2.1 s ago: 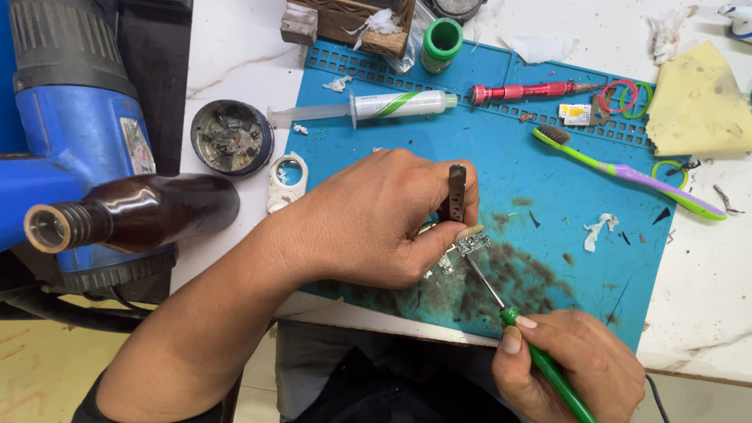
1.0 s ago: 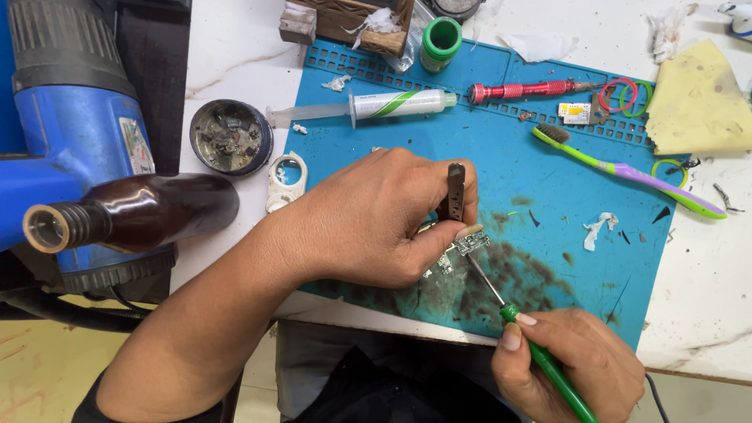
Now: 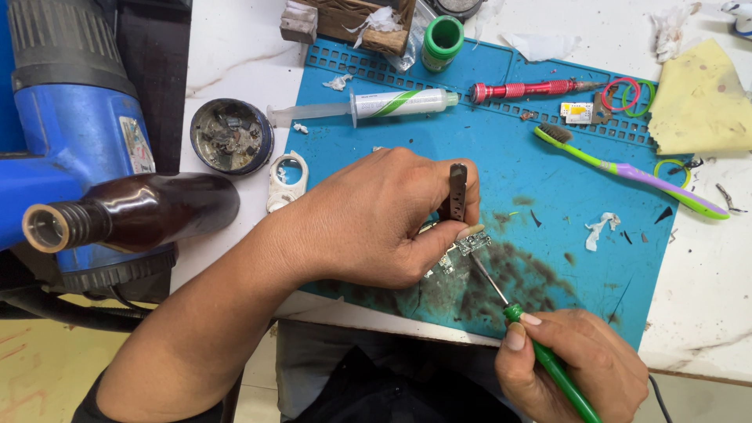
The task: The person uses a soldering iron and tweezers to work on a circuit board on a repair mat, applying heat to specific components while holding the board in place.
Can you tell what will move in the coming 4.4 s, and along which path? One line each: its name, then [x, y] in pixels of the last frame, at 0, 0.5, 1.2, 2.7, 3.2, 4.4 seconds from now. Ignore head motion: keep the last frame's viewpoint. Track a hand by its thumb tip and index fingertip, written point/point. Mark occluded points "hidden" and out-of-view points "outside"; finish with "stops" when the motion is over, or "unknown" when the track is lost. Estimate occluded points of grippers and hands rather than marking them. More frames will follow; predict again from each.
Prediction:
green-handled soldering iron: [537, 344] [548, 350] [505, 305] [547, 339] [544, 351] [533, 341]
perforated metal tweezers: [457, 202] [456, 203] [388, 106] [445, 207] [440, 208] [434, 211]
small phone circuit board: [452, 248] [451, 250] [434, 248] [464, 255] [456, 253] [445, 257]
left hand: [456, 232]/[465, 218] [454, 232]/[466, 221] [426, 125]/[415, 132] [434, 248]/[448, 239] [426, 246]/[439, 240] [423, 249]/[431, 240]
right hand: [518, 316]/[537, 315] [525, 321]/[549, 318] [480, 300]/[482, 282] [524, 324]/[537, 300] [526, 336]/[542, 324] [516, 325]/[529, 320]

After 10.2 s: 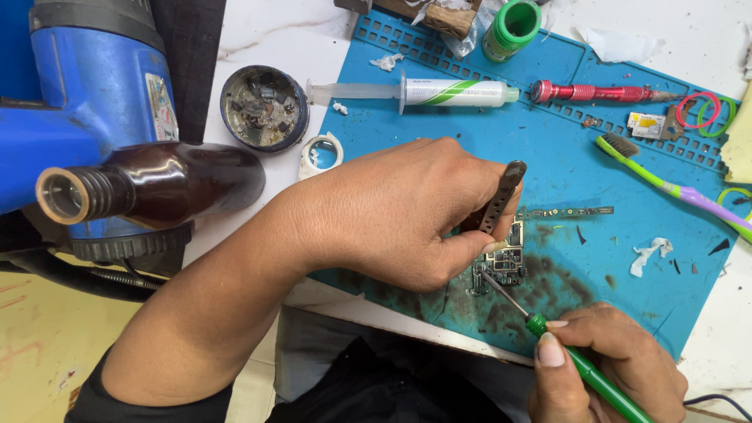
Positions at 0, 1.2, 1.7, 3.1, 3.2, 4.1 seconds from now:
green-handled soldering iron: [569, 351] [591, 296] [594, 273] [590, 331] [592, 334] [587, 339]
perforated metal tweezers: [498, 206] [491, 135] [442, 30] [521, 188] [521, 188] [516, 195]
left hand: [479, 245]/[489, 237] [497, 181]/[494, 177] [500, 48]/[495, 39] [519, 228]/[532, 211] [518, 228]/[531, 210] [508, 229]/[526, 211]
right hand: [554, 326]/[567, 327] [508, 293]/[585, 255] [494, 279]/[585, 239] [574, 309]/[594, 294] [564, 307]/[584, 296] [568, 315]/[590, 312]

